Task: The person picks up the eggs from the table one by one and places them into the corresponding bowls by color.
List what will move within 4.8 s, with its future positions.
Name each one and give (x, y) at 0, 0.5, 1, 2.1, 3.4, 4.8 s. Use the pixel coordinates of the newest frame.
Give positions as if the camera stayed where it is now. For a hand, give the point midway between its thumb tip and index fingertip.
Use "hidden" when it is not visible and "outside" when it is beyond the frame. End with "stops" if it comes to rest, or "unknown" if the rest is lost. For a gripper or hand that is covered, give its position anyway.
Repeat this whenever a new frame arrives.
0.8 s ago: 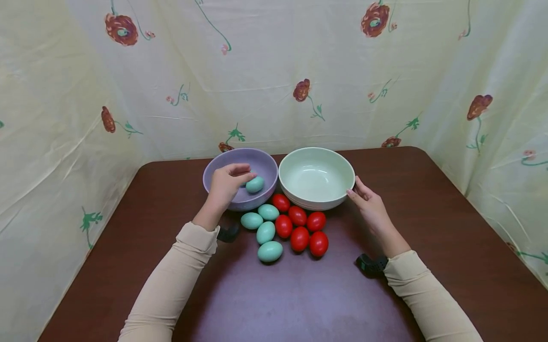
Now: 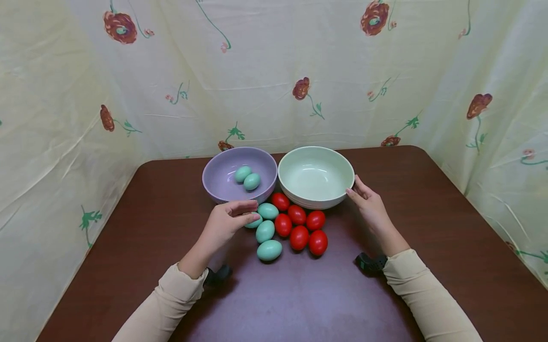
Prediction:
left hand: (256, 211) (262, 227) (268, 235) (271, 248) (272, 252) (268, 246)

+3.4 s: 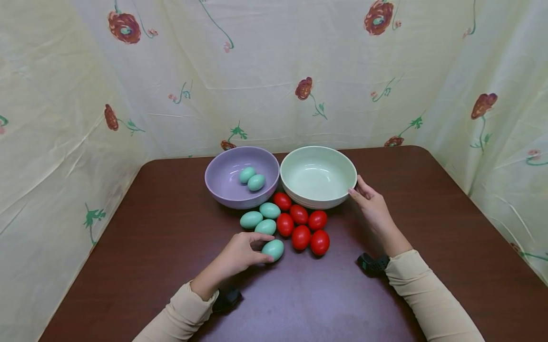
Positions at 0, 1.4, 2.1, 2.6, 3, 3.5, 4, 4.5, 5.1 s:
mint green egg: (272, 251) (270, 245) (266, 229) (260, 213) (256, 202) (251, 191) (245, 178) (244, 176) (240, 180)
left hand: (274, 252) (270, 245) (266, 229) (259, 213) (255, 202) (249, 190) (244, 177) (242, 174) (239, 178)

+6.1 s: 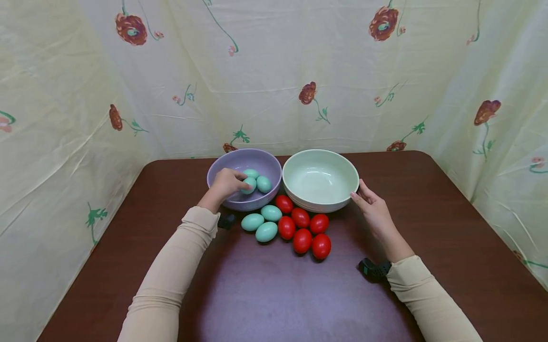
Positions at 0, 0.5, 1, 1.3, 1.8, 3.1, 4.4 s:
left hand: (247, 184) (248, 186) (247, 183) (246, 179) (245, 190) (249, 217) (250, 219)

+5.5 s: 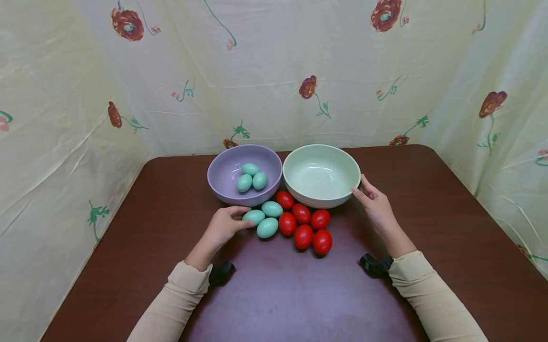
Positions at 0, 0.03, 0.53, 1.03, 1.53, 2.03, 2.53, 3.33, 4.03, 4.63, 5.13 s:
mint green egg: (253, 219) (254, 218) (253, 218) (252, 217) (251, 215) (249, 213) (248, 208) (243, 189) (237, 176) (234, 170) (233, 167)
left hand: (251, 218) (251, 218) (251, 219) (251, 217) (250, 215) (248, 212) (246, 207) (240, 188) (234, 174) (230, 168) (229, 164)

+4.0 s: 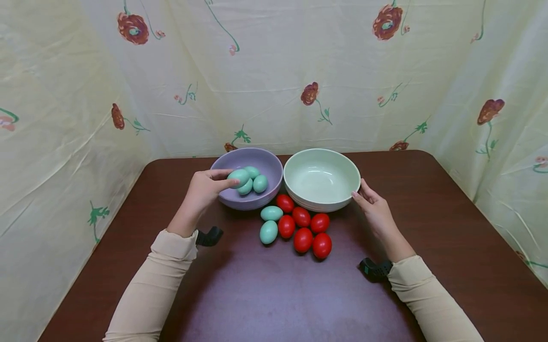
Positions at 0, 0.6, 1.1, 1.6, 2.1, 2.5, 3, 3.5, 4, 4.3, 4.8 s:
left hand: (236, 177) (231, 170) (230, 166) (230, 166) (230, 168) (232, 171) (236, 175) (240, 179) (240, 180) (241, 181) (238, 176)

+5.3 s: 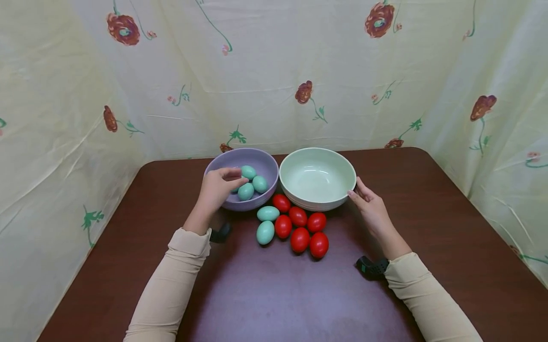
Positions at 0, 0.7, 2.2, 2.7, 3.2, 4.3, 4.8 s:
left hand: (242, 177) (256, 199) (265, 222) (265, 223) (265, 225) (266, 230) (266, 231)

